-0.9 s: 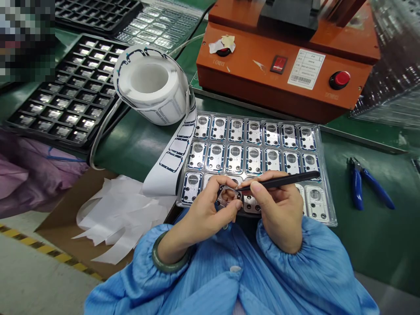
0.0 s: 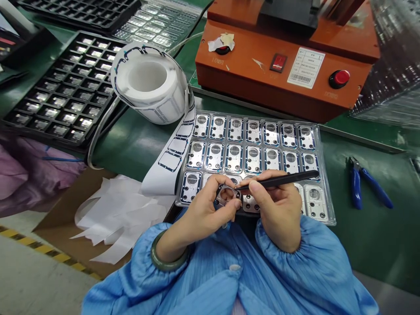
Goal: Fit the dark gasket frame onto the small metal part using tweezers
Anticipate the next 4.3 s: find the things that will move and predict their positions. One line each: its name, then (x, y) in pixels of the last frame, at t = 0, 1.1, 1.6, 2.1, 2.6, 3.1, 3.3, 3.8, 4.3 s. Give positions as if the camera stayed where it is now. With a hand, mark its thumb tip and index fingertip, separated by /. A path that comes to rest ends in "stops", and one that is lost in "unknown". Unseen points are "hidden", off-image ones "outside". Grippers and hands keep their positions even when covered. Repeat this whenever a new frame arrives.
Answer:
black tweezers: (279, 180) (286, 202) (279, 238) (298, 204) (287, 207) (287, 209) (286, 204) (285, 203) (283, 198)
right hand: (250, 184)/(258, 181) (246, 199)/(256, 191) (244, 213)/(245, 212) (256, 204)/(275, 193) (247, 204)/(259, 195) (248, 203)/(259, 196) (249, 201)/(260, 194) (249, 203)/(260, 195) (250, 199)/(260, 193)

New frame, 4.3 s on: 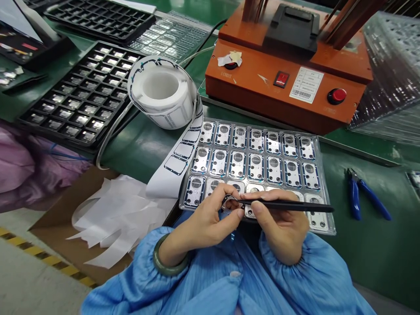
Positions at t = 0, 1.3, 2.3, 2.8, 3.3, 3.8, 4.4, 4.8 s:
black tweezers: (285, 205) (288, 205) (275, 196) (271, 195) (273, 195) stops
small metal part with dark gasket frame: (232, 205) (234, 209) (232, 218) (228, 219) (230, 215) stops
left hand: (241, 211)/(239, 202) (234, 201)/(238, 204) (233, 202)/(231, 211) (231, 200)/(230, 211) (237, 208)/(232, 208) stops

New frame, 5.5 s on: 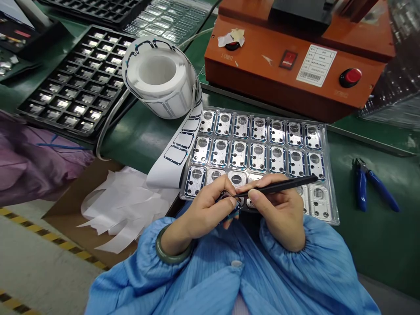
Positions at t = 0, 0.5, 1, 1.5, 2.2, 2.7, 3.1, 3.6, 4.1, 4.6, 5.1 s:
black tweezers: (277, 187) (275, 185) (285, 186) (282, 186) (281, 184) (291, 195) (291, 194) (277, 205) (277, 202) (275, 193) (274, 186)
small metal part with dark gasket frame: (230, 206) (229, 204) (231, 203) (232, 204) (230, 201) (226, 199) (227, 198) stops
left hand: (239, 199)/(229, 199) (238, 200)/(231, 202) (236, 197)/(234, 199) (233, 190)/(232, 198) (237, 197)/(239, 191) (234, 189)/(234, 197) (229, 192)/(233, 181) (229, 191)/(232, 188) (230, 191)/(234, 189) (234, 193)/(234, 190) (235, 192)/(233, 191)
right hand: (249, 192)/(258, 187) (248, 193)/(257, 189) (269, 190)/(274, 185) (265, 191)/(271, 185) (261, 187)/(265, 185) (261, 191)/(272, 190) (258, 196)/(279, 184) (247, 203)/(262, 196) (249, 200)/(262, 194) (250, 194)/(262, 189) (251, 188)/(261, 184)

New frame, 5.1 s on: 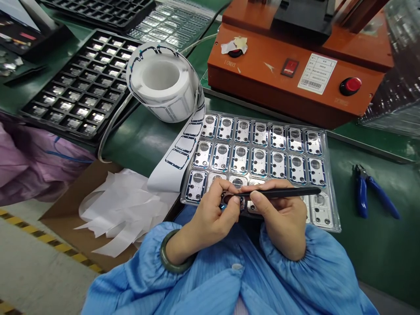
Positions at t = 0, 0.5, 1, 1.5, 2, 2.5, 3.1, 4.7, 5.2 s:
black tweezers: (276, 192) (274, 193) (278, 195) (284, 196) (307, 201) (293, 193) (296, 195) (303, 192) (301, 195)
small metal part with dark gasket frame: (232, 202) (232, 202) (233, 202) (233, 203) (236, 203) (239, 202) (240, 204) (235, 213) (233, 209)
left hand: (236, 198)/(235, 196) (234, 198)/(233, 197) (236, 198)/(234, 199) (235, 199)/(235, 199) (242, 203)/(239, 203) (244, 206)/(243, 203) (245, 207)/(244, 206) (251, 208)/(242, 212) (243, 209)/(247, 197)
right hand: (253, 194)/(263, 190) (250, 194)/(260, 192) (255, 194)/(266, 191) (259, 196)/(271, 192) (266, 206)/(281, 193) (262, 205)/(272, 194) (265, 206)/(273, 196) (272, 203)/(282, 195) unknown

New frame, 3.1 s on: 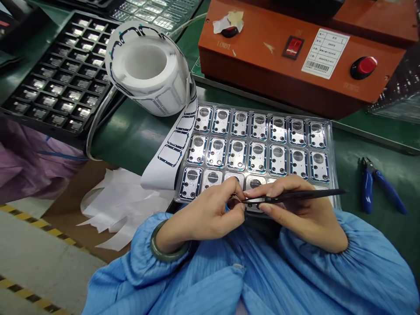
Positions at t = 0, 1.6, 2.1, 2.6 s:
black tweezers: (295, 196) (304, 193) (301, 195) (299, 198)
small metal part with dark gasket frame: (236, 203) (230, 213) (227, 210) (229, 209)
left hand: (241, 207)/(240, 205) (247, 208)/(238, 211) (237, 211)/(244, 196) (241, 205)/(241, 191)
right hand: (262, 207)/(270, 197) (269, 204)/(280, 196) unknown

